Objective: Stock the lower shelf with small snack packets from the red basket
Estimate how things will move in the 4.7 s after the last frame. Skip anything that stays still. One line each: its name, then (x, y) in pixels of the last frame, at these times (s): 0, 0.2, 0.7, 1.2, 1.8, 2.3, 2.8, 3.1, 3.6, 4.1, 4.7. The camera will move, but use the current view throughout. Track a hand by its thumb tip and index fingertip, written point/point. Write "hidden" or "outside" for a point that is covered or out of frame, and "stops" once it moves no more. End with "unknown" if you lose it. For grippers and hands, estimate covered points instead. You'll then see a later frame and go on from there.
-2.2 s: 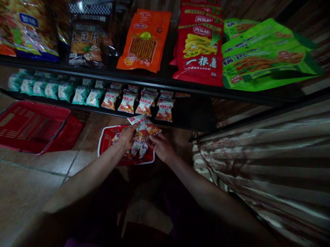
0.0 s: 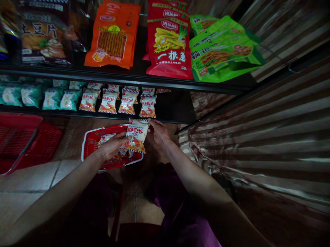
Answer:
small white and orange snack packet: (136, 135) (133, 132) (121, 124) (124, 122) (123, 130) (124, 129) (119, 124) (121, 122) (122, 126) (120, 127) (122, 129)
left hand: (133, 138)/(133, 134) (131, 136)/(130, 133) (123, 129)/(121, 124) (119, 127)/(113, 120) (116, 123)/(113, 123) (117, 127)/(113, 125) (112, 124)/(110, 126) (103, 119)/(105, 120) (106, 118)/(103, 122) (103, 117)/(101, 124) (108, 116)/(106, 122)
right hand: (148, 119)/(149, 121) (146, 119)/(146, 121) (133, 131)/(136, 129) (136, 129)/(139, 126) (137, 128)/(137, 125) (139, 126)/(138, 125) (134, 130)/(133, 128) (134, 135)/(127, 134) (127, 145)/(120, 146) (124, 148)/(119, 149) unknown

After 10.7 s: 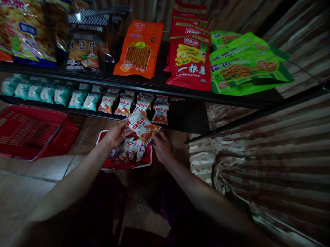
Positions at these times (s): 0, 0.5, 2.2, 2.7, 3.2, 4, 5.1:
small white and orange snack packet: (143, 126) (143, 129) hidden hidden hidden (179, 104) (179, 104)
right hand: (152, 132)/(154, 133) (150, 133)/(152, 134) (193, 106)/(193, 105) (184, 102)/(183, 102) (184, 104)/(184, 106) (180, 122)/(177, 118) (152, 140)/(153, 136)

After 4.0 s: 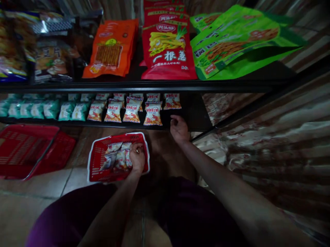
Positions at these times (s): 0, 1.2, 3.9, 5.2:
left hand: (138, 148)/(142, 145) (129, 144)/(129, 143) unknown
right hand: (172, 120)/(169, 116) (142, 144)/(144, 140) unknown

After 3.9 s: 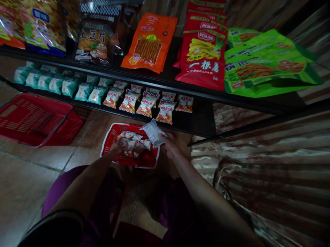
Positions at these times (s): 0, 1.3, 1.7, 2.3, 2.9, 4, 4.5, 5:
bunch of small white snack packets: hidden (147, 138) (145, 137) (150, 143) (155, 142) (147, 147) (149, 139) (160, 140)

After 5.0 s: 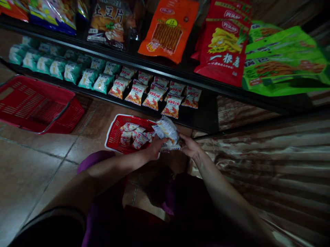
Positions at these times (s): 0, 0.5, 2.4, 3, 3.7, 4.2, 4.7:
bunch of small white snack packets: (167, 133) (152, 138) (149, 134) (152, 135) (154, 134) stops
left hand: (169, 140)/(166, 133) (147, 140)/(145, 138) (147, 131)/(148, 130) unknown
right hand: (175, 135)/(173, 133) (163, 134)/(163, 133) (157, 130)/(156, 134) (156, 135)/(157, 136) (162, 126)/(161, 126) (165, 124)/(165, 125) (164, 124)/(164, 125)

